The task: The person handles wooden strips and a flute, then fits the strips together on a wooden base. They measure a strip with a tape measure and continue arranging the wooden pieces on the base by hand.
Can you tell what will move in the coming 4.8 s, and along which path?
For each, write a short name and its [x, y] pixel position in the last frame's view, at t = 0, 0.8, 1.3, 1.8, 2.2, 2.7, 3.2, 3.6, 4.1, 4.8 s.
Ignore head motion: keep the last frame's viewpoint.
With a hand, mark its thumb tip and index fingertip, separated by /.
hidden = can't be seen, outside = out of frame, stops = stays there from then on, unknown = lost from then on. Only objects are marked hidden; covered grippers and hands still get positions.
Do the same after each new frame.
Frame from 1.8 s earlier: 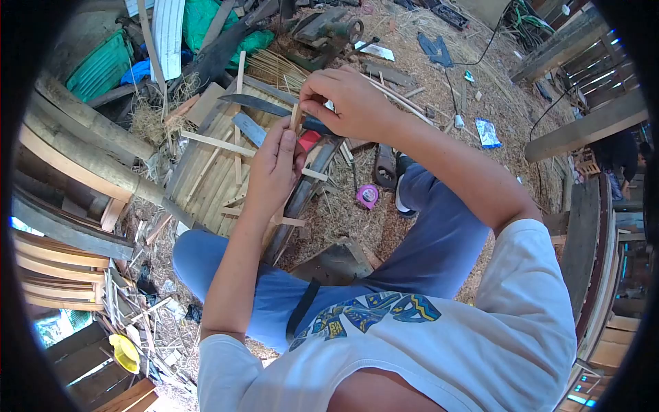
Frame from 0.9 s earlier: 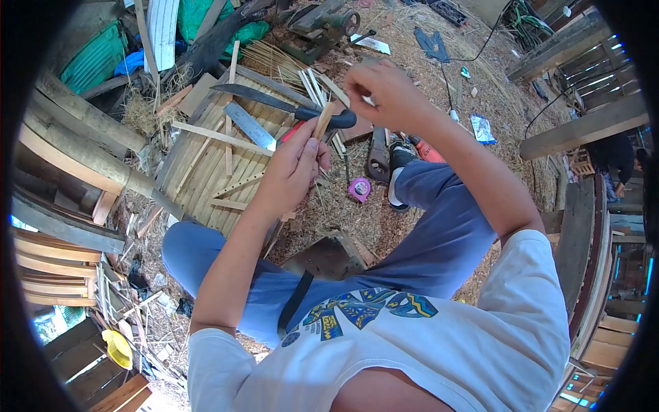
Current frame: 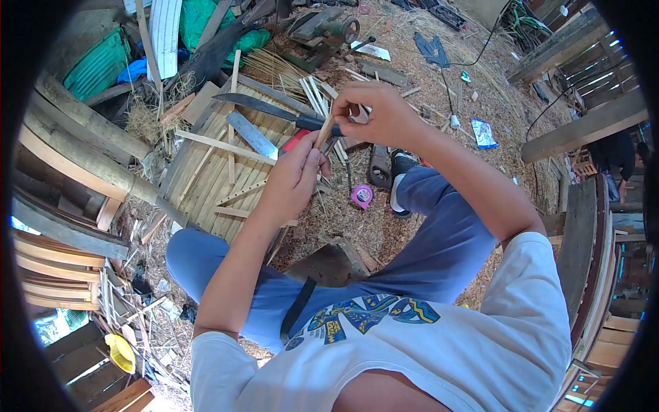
short drilled wooden strip: [324, 132] [163, 158] [134, 168] [107, 173] [154, 151] [182, 130] [188, 121] [195, 119] [216, 105] [245, 104]
short drilled wooden strip: [202, 165] [202, 165] [202, 165] [188, 129] [210, 109] [206, 111] [210, 110] [216, 111] [236, 97] [262, 98]
left hand: [318, 151]/[326, 131] [155, 142]/[141, 126] [122, 163]/[107, 158] [96, 175]/[81, 176] [145, 146]/[144, 132] [163, 128]/[164, 118] [180, 123]/[172, 103] [182, 121]/[162, 100] [183, 124]/[172, 105] [191, 119]/[192, 107]
right hand: [340, 122]/[342, 115] [275, 158]/[272, 148] [209, 165]/[199, 165] [176, 139]/[173, 141] [193, 118]/[188, 123] [199, 119]/[195, 117] [213, 119]/[211, 117] [222, 119]/[218, 116] [254, 105]/[243, 88] [277, 103]/[262, 87]

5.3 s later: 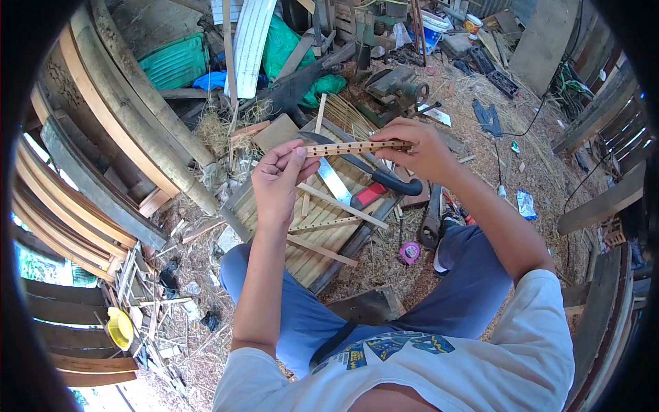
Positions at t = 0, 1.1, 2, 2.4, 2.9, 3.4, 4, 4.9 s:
short drilled wooden strip: [352, 151] [343, 143] [344, 142] [342, 142] [342, 145] [342, 148] [322, 167] [258, 210]
short drilled wooden strip: [352, 145] [343, 137] [344, 136] [342, 137] [342, 139] [342, 141] [325, 161] [289, 179]
left hand: [298, 149]/[301, 142] [286, 147]/[288, 139] [285, 147]/[287, 139] [283, 147]/[284, 139] [282, 147]/[283, 139] [284, 146]/[285, 137] [283, 148]/[273, 144] [215, 181]/[213, 179]
right hand: [380, 154]/[373, 139] [395, 132]/[394, 140] [396, 132]/[394, 138] [397, 132]/[392, 138] [395, 138]/[390, 141] [394, 143]/[390, 146] [373, 183]/[373, 177] [312, 200]/[313, 193]

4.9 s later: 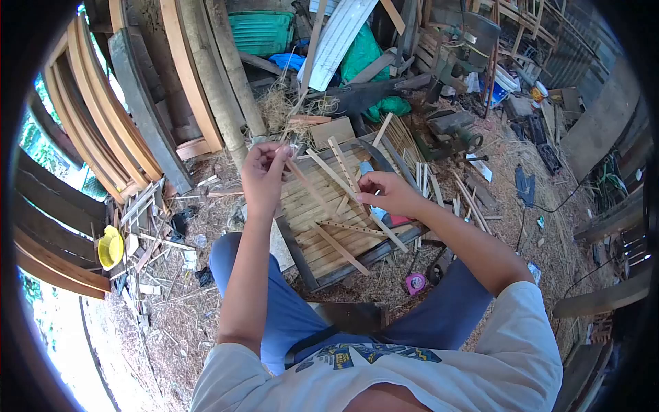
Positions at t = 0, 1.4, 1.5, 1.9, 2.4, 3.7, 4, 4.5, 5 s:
short drilled wooden strip: [311, 188] [271, 185] [271, 184] [263, 172] [260, 161] stops
short drilled wooden strip: [346, 173] [344, 163] [346, 160] [360, 137] [380, 117] [380, 120] [380, 121] [341, 153] [335, 156]
left hand: [284, 149]/[281, 147] [265, 180]/[259, 163] [263, 180]/[258, 163] [253, 165]/[246, 149] [248, 159]/[244, 145] stops
right hand: [359, 199]/[361, 193] [348, 185]/[347, 179] [350, 181]/[349, 175] [356, 155]/[358, 149] [376, 132]/[376, 126] [379, 133]/[379, 128] [379, 134]/[379, 126] [363, 153]/[359, 150] [348, 173]/[346, 165]

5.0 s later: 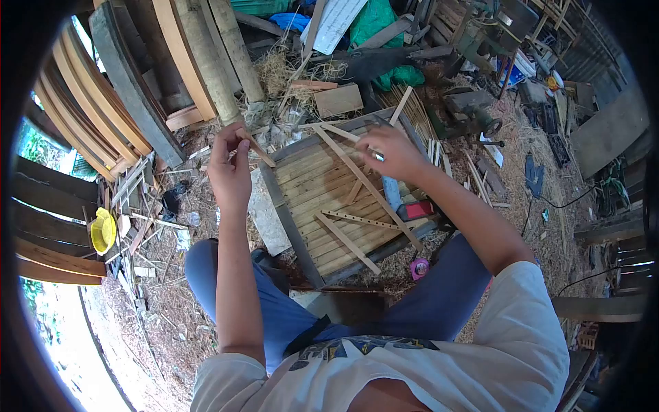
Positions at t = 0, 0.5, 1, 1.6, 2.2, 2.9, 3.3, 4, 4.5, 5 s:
short drilled wooden strip: [257, 148] [255, 151] [251, 155] [257, 151] [260, 152] [271, 166] [269, 167] stops
short drilled wooden strip: [360, 219] [339, 213] [341, 193] [339, 225] [320, 251] [313, 257] [309, 256] stops
left hand: [244, 141]/[240, 126] [242, 140]/[239, 124] [238, 141]/[235, 126] [241, 140]/[240, 125] [244, 142]/[243, 125] [309, 250]/[263, 144] [299, 258]/[254, 146] [287, 258]/[241, 142] [291, 256]/[245, 139] [291, 254]/[246, 140]
right hand: [363, 159]/[362, 148] [353, 223]/[350, 212] [344, 196]/[344, 186] [344, 220]/[339, 208] [324, 255]/[318, 246] [320, 267]/[314, 254] [315, 265]/[312, 253] [365, 227]/[371, 211] [356, 262]/[364, 252] [363, 252]/[366, 248]

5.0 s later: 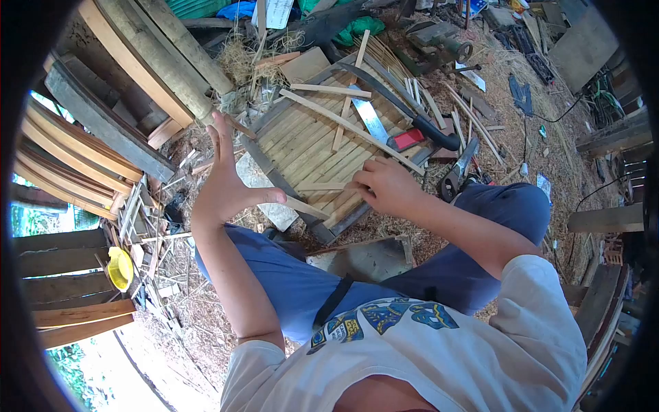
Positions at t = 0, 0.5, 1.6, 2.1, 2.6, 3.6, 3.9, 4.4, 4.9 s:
long drilled wooden strip: [353, 129] [344, 123] [369, 164] [373, 168] [376, 170] stops
long wooden strip: [349, 95] [349, 95] [349, 95] [349, 95] [349, 95] [352, 79] [341, 83] [335, 89] [331, 91]
left hand: [284, 205]/[215, 112] [284, 208]/[215, 113] [287, 203]/[219, 109] [292, 205]/[227, 109] [293, 207]/[228, 110] unknown
right hand: [362, 191]/[363, 186] [386, 151]/[387, 140] [435, 122]/[421, 118] [433, 125]/[420, 123] [437, 130]/[424, 128] [343, 124]/[336, 126] [326, 117]/[318, 118] [313, 125]/[298, 122] [432, 121]/[426, 101]

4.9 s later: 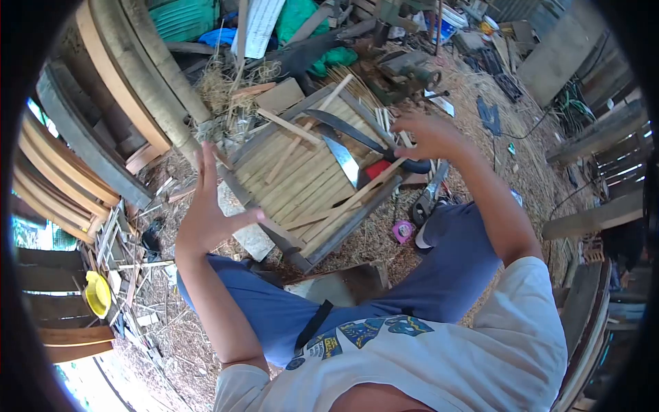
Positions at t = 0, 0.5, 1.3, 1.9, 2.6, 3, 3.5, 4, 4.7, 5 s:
short drilled wooden strip: [220, 157] [248, 161] [285, 168] stops
short drilled wooden strip: [281, 232] [289, 205] stops
long drilled wooden strip: [353, 200] [359, 183] [443, 119] [450, 137] [438, 156] [469, 177] [495, 190] [471, 147] [316, 103] [300, 99]
machete with black handle: [371, 142] [374, 145] [440, 145] [464, 146] [461, 156] [486, 184] [490, 192] [502, 175] hidden hidden
try square with red handle: [351, 168] [351, 168] [351, 168] [389, 156] [420, 118] [478, 152] [481, 181] [491, 171] hidden hidden
left hand: [265, 222]/[204, 142] [275, 156]/[262, 124] [342, 182]/[345, 154] [387, 174]/[386, 155] [404, 138]/[399, 115] [470, 169]/[478, 156] [474, 197]/[481, 193] [464, 176]/[465, 171] [261, 145]/[263, 139] [274, 155]/[277, 151]
right hand: [401, 150]/[395, 132] [408, 169]/[405, 152] [450, 169]/[455, 171] [468, 165]/[476, 165] [459, 178]/[467, 178] [479, 201]/[485, 204] [493, 209]/[493, 212] [488, 181]/[487, 182] [342, 148]/[351, 145] [321, 140]/[334, 136]

